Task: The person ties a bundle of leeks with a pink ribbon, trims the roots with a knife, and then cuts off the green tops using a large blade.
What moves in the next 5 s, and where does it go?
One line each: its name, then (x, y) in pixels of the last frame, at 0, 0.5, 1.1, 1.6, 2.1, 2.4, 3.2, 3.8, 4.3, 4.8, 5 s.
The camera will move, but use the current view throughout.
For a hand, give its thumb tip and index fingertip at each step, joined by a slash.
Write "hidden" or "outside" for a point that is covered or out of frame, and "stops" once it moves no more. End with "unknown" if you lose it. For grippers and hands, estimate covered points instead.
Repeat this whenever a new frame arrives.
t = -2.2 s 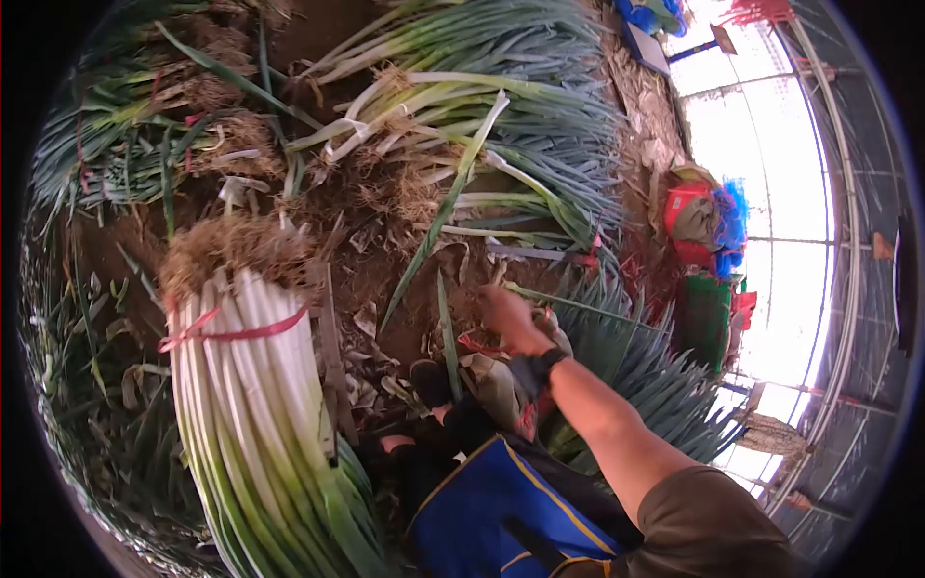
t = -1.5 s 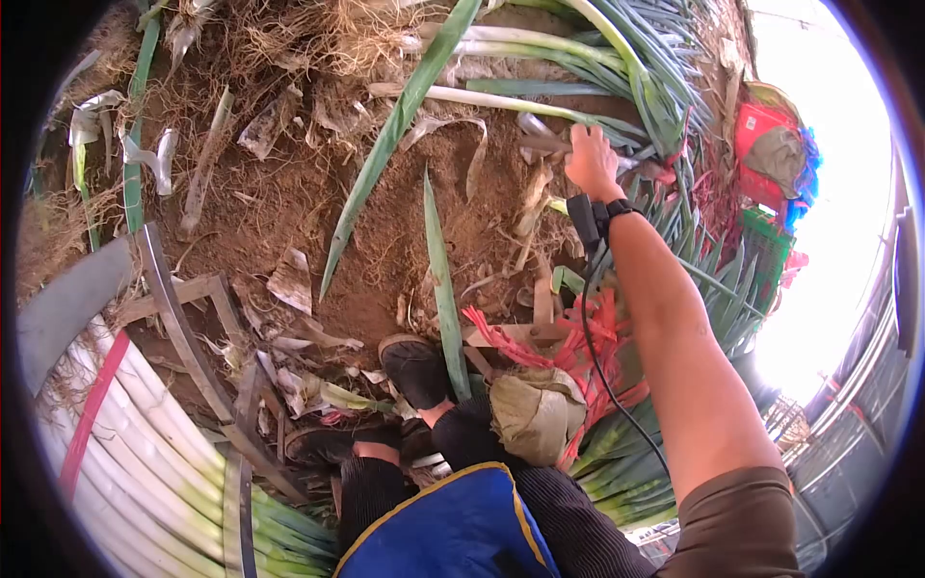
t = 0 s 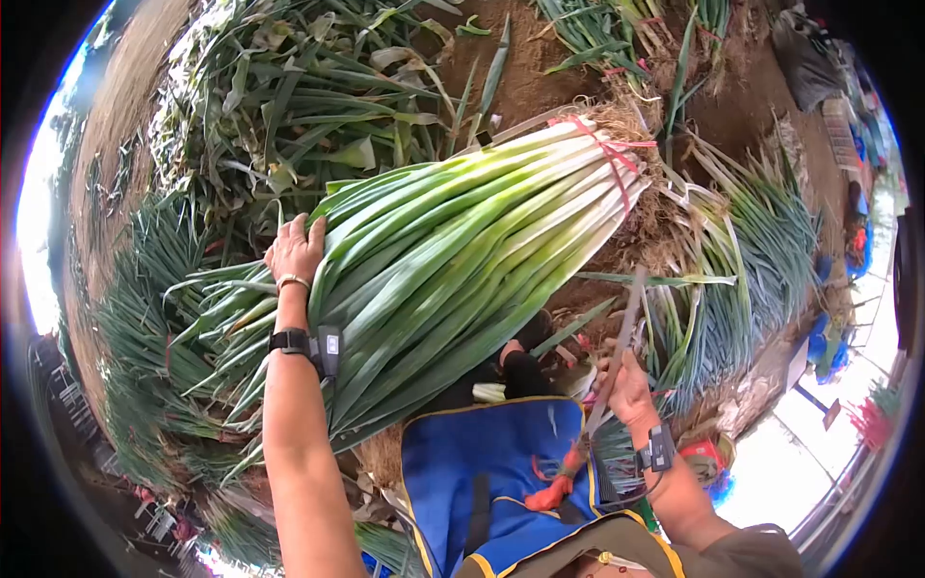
long knife with red-wrapped handle: (610, 381) (552, 452) (323, 298) (359, 364) (252, 276) (241, 264) (239, 339) (249, 335) (257, 298) (329, 281) (318, 283)
large bunch of green leek tops: (267, 347) (267, 347) (267, 347) (267, 347) (267, 347) (267, 347) (267, 347) (267, 347) (276, 334) (275, 321) (259, 318)
left hand: (320, 221)/(302, 217) (326, 225)/(307, 218) (295, 247)/(295, 249) (278, 250)/(281, 251) (279, 248)/(284, 250) (278, 250)/(283, 251) (272, 263)/(269, 240) (275, 258)/(279, 265) (287, 266)/(288, 269) (293, 276)/(294, 270) (302, 398)/(280, 312)
right hand: (628, 348)/(611, 342) (558, 414)/(571, 380) (333, 248)/(370, 201) (395, 385)/(407, 341) (310, 292)/(310, 266) (292, 269)/(301, 267) (317, 423)/(301, 367) (319, 415)/(299, 353) (309, 350)/(307, 299) (357, 329)/(368, 325) (345, 317)/(354, 297)

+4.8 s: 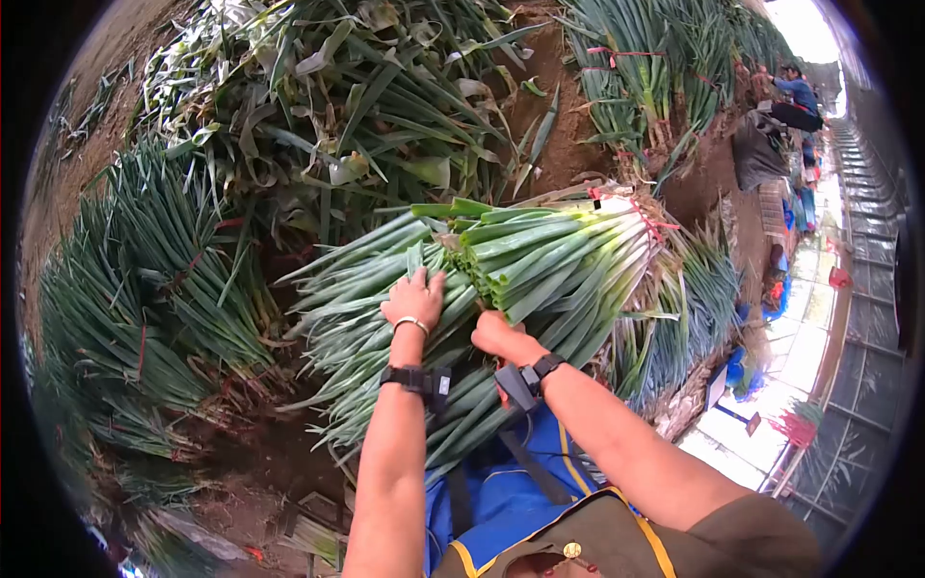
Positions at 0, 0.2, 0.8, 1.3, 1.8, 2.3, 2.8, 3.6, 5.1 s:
long knife with red-wrapped handle: (474, 289) (472, 289) (493, 325) (486, 325) (478, 314) (482, 326) (489, 332) (481, 330) (490, 344)
large bunch of green leek tops: (376, 325) (376, 321) (384, 324) (379, 329) (378, 330) (381, 325) (387, 324) (387, 328) (398, 334)
left hand: (446, 280)/(423, 273) (495, 395)/(447, 314) (454, 378)/(441, 324) (450, 379)/(435, 337) (455, 385)/(437, 346) (465, 397)/(439, 349) (474, 415)/(441, 357) (461, 399)/(428, 346) (453, 396)/(430, 357)
right hand: (479, 335)/(480, 333) (471, 324)/(469, 307) (515, 370)/(503, 325) (506, 366)/(494, 323) (499, 360)/(491, 323) (501, 366)/(495, 330) (515, 383)/(508, 342) (505, 375)/(494, 334) (506, 378)/(494, 354)

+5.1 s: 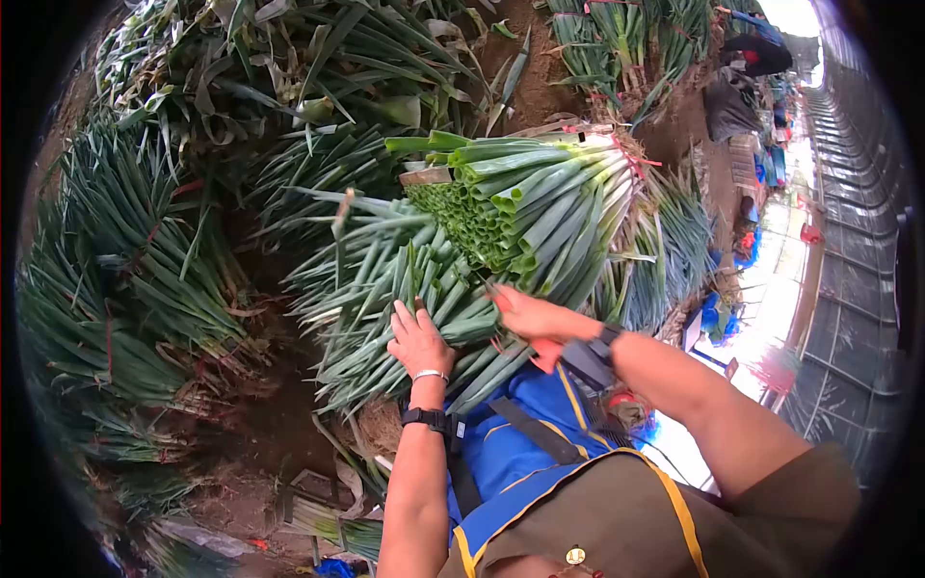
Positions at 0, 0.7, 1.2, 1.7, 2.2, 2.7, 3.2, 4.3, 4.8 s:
long knife with red-wrapped handle: (483, 282) (467, 287) (476, 298) (491, 314) (487, 324) (501, 340) (498, 344) (529, 322) (589, 337)
large bunch of green leek tops: (379, 282) (380, 293) (387, 298) (389, 304) (395, 309) (406, 310) (401, 304) (283, 101) (283, 101)
left hand: (444, 344)/(417, 303) (437, 339)/(413, 301) (434, 332)/(415, 298) (429, 331)/(409, 297) (433, 325)/(413, 293) (432, 321)/(409, 288) (429, 321)/(410, 289) (363, 480)/(343, 473) (334, 463)/(314, 449)
right hand: (504, 318)/(487, 293) (485, 316)/(483, 309) (496, 324)/(489, 322) (507, 334)/(497, 331) (512, 342)/(505, 341) (524, 351)/(519, 345) (519, 352)/(510, 338) (580, 381)/(574, 363) (624, 404)/(614, 382)

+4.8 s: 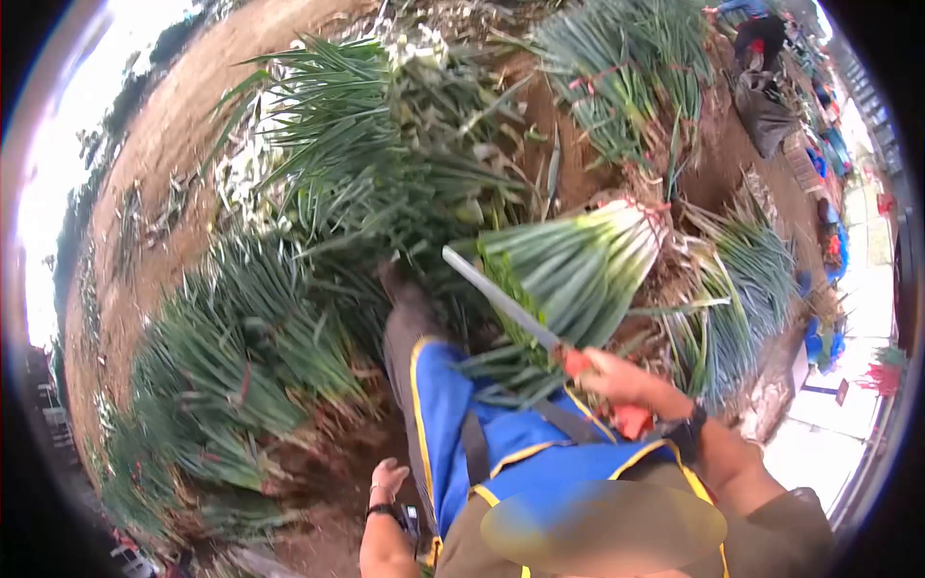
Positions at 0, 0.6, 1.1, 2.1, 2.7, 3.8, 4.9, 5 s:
long knife with red-wrapped handle: (538, 331) (534, 281) (566, 376) (572, 396) (570, 398) (550, 398) (530, 368) (523, 358)
small handful of leek leaf tips: (513, 376) (513, 376) (524, 391) (530, 379) (529, 398) hidden hidden hidden
left hand: (406, 471)/(394, 462) (498, 340)/(489, 326) (564, 397)/(522, 347) (531, 389)/(523, 385) (547, 396)/(547, 389) (500, 357)/(487, 337) (509, 348)/(504, 342) (505, 351)/(503, 348)
right hand: (578, 381)/(579, 371) (559, 360)/(559, 339) (613, 431)/(617, 410) (586, 412)/(593, 404) (586, 420)/(594, 406) (566, 421)/(572, 406) (540, 403)/(549, 393) (532, 395)/(539, 385)

